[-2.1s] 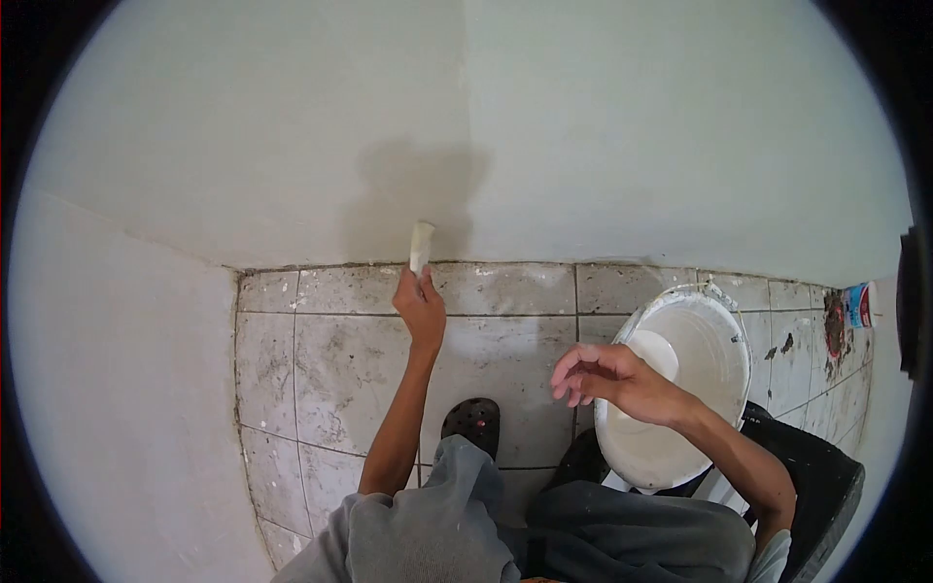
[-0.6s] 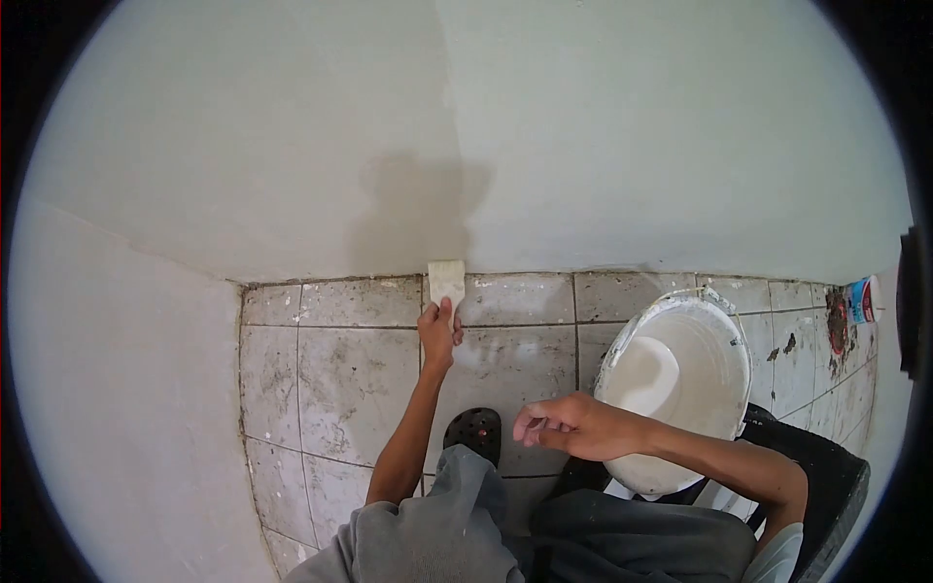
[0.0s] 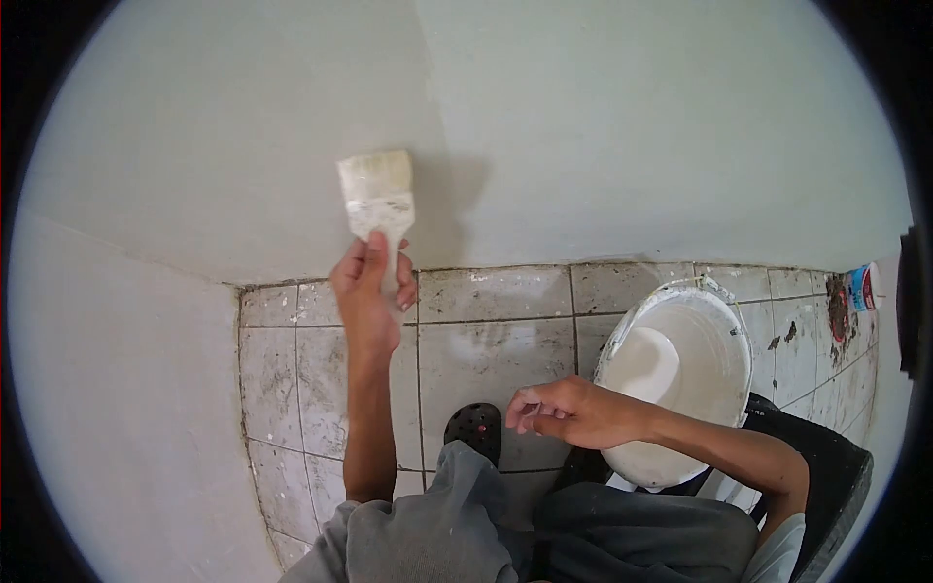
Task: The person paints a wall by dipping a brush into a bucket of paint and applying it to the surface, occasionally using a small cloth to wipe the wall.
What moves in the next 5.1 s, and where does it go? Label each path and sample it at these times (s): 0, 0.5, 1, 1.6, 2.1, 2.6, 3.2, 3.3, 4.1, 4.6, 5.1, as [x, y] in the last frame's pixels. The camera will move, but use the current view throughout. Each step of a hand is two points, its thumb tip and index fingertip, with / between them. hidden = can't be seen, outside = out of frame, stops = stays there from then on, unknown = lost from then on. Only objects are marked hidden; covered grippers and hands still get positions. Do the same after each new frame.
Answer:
white paintbrush: [380, 216] [443, 279] [438, 232] [453, 270] [451, 235] [458, 296] [437, 319] [436, 322] [409, 326] stops
left hand: [376, 232]/[400, 244] [441, 283]/[446, 296] [435, 243]/[448, 256] [451, 274]/[456, 286] [447, 243]/[459, 260] [458, 305]/[463, 317] [441, 329]/[450, 335] [441, 332]/[450, 336] [417, 335]/[427, 335] stops
right hand: [526, 425]/[515, 423] [533, 425]/[520, 422] [534, 418]/[522, 416] [542, 421]/[529, 419] [540, 416]/[528, 418] [543, 417]/[531, 415] [540, 412]/[530, 409] [531, 384]/[523, 380] [470, 270]/[478, 268] [468, 260]/[471, 265] [484, 362]/[481, 363]

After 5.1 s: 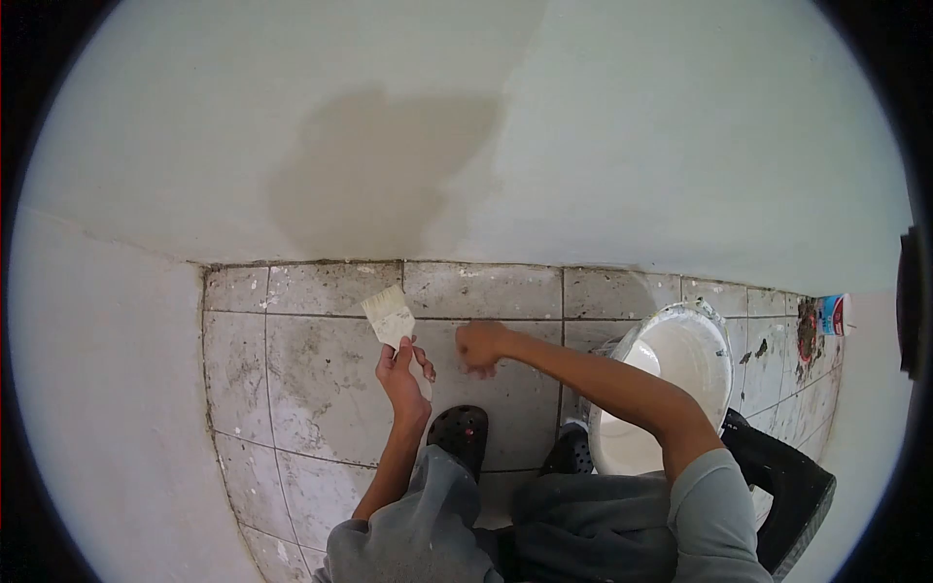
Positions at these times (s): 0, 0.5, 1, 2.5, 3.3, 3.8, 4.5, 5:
white paintbrush: [394, 324] [442, 322] [408, 320] [392, 263] [418, 208] [453, 236] [460, 331] [560, 335]
large white paint bucket: [669, 383] [669, 383] [680, 383] [705, 376] stops
left hand: [404, 338]/[413, 337] [442, 357]/[437, 351] [400, 351]/[410, 350] [385, 292]/[398, 291] [411, 268]/[431, 250] [435, 281]/[460, 278] [454, 347]/[460, 355] [543, 348]/[547, 353]
right hand: [473, 365]/[469, 365] [567, 415]/[567, 392] [590, 413]/[595, 391] [562, 413]/[557, 394] [561, 417]/[554, 394] [564, 419]/[548, 395] [552, 399]/[535, 369] [566, 386]/[559, 366]

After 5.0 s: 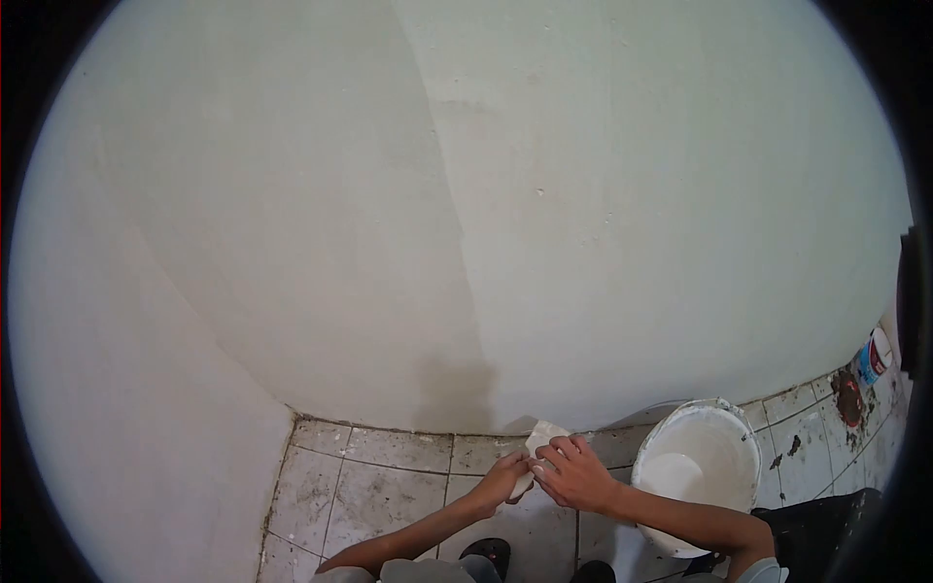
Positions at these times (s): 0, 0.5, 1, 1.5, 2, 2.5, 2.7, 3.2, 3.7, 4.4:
white paintbrush: [538, 449] [530, 436] [425, 381] [290, 124] [436, 398] [294, 41] [400, 274] [398, 337] [213, 114] [249, 196]
left hand: [530, 461]/[535, 466] [521, 447]/[526, 457] [403, 421]/[408, 435] [480, 436]/[476, 443] [445, 447]/[442, 455] [448, 466]/[454, 443] [436, 474]/[446, 474] [424, 357]/[414, 313] [217, 122]/[221, 100] [256, 195]/[256, 179]
right hand: [544, 480]/[534, 463] [534, 470]/[527, 454] [441, 388]/[431, 378] [295, 149]/[284, 127] [448, 420]/[435, 415] [305, 32]/[281, 40] [416, 325]/[408, 333] [413, 340]/[387, 309] [584, 224]/[584, 221] [546, 234]/[546, 231]

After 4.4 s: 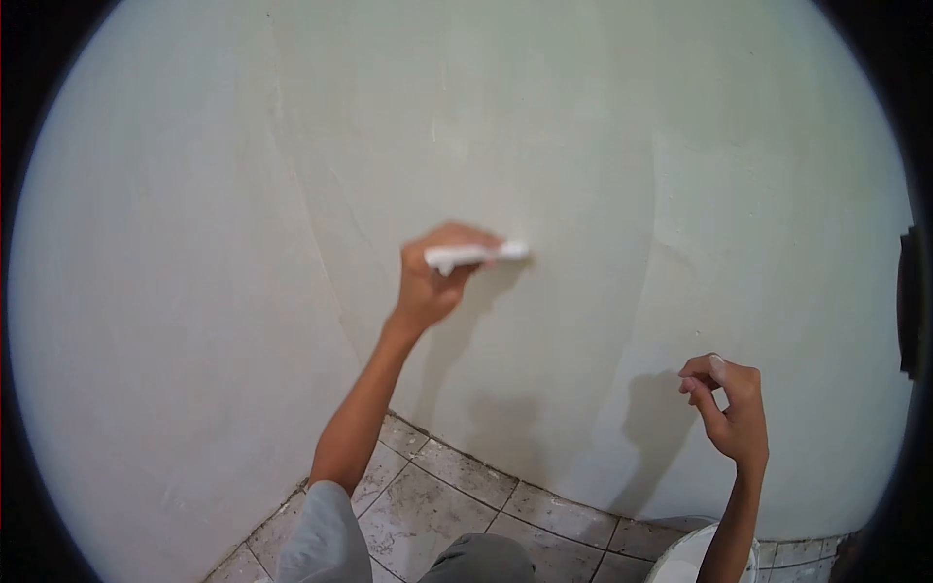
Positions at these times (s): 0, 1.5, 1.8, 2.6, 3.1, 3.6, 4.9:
white paintbrush: [481, 255] [715, 574] [701, 581] [724, 546] [694, 543] [677, 539] [657, 538]
left hand: [485, 255]/[494, 246] [717, 576]/[720, 571] outside/[704, 580] [736, 531]/[730, 532] [700, 523]/[695, 529] [681, 520]/[678, 526] [662, 518]/[656, 525]
right hand: [692, 378]/[694, 378] [612, 416]/[614, 391] [619, 406]/[622, 391] [641, 413]/[641, 402] [571, 442]/[575, 434] [545, 480]/[548, 474] [593, 491]/[601, 490]

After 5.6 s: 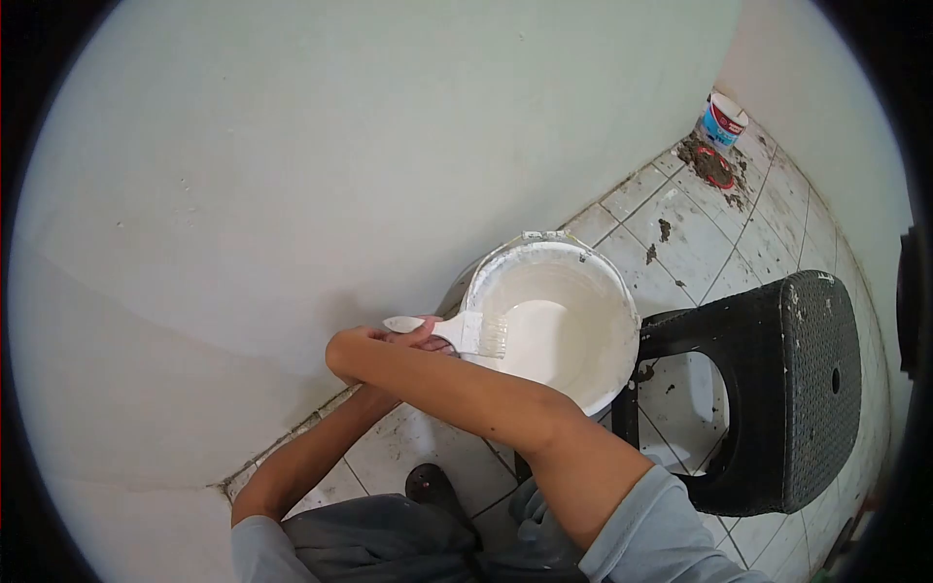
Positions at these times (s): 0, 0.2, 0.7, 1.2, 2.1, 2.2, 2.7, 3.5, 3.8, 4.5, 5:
white paintbrush: [455, 331] [455, 334] [449, 327] [453, 301] [429, 313] [429, 309] [430, 303] [322, 327] [54, 331] hidden hidden
left hand: [428, 319]/[439, 325] [430, 320]/[438, 323] [420, 316]/[439, 349] [420, 296]/[435, 298] [432, 306]/[436, 305] [434, 309]/[437, 306] [401, 295]/[419, 293] [294, 332]/[300, 313] [45, 361]/[41, 336] unknown
right hand: [348, 385]/[353, 366] [350, 384]/[355, 365] [339, 376]/[341, 357] [306, 358]/[318, 343] [266, 364]/[265, 340] [263, 363]/[260, 340] [170, 333]/[163, 318] [220, 87]/[232, 108] [291, 310]/[304, 326] [405, 401]/[413, 392] [407, 405]/[421, 393]

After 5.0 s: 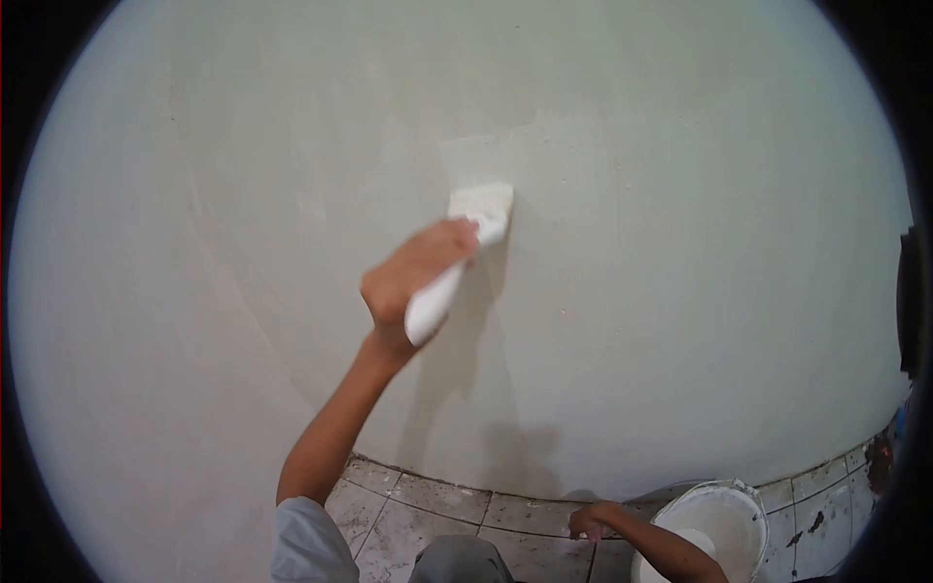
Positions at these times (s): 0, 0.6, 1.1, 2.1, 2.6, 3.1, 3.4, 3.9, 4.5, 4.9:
white paintbrush: [464, 245] [424, 148] [480, 266] [486, 257] [483, 259] [526, 437] [476, 265] [529, 468] [523, 416] [502, 344]
left hand: [456, 256]/[469, 237] [424, 149]/[441, 129] [467, 264]/[480, 255] [484, 264]/[499, 252] [474, 254]/[488, 247] [524, 443]/[535, 435] [478, 269]/[488, 262] [524, 471]/[536, 465] [524, 428]/[530, 421] [498, 339]/[511, 331]
right hand: [569, 541]/[583, 541] [568, 535]/[578, 534] [570, 534]/[584, 535] [574, 531]/[586, 531] [573, 530]/[583, 530] stops

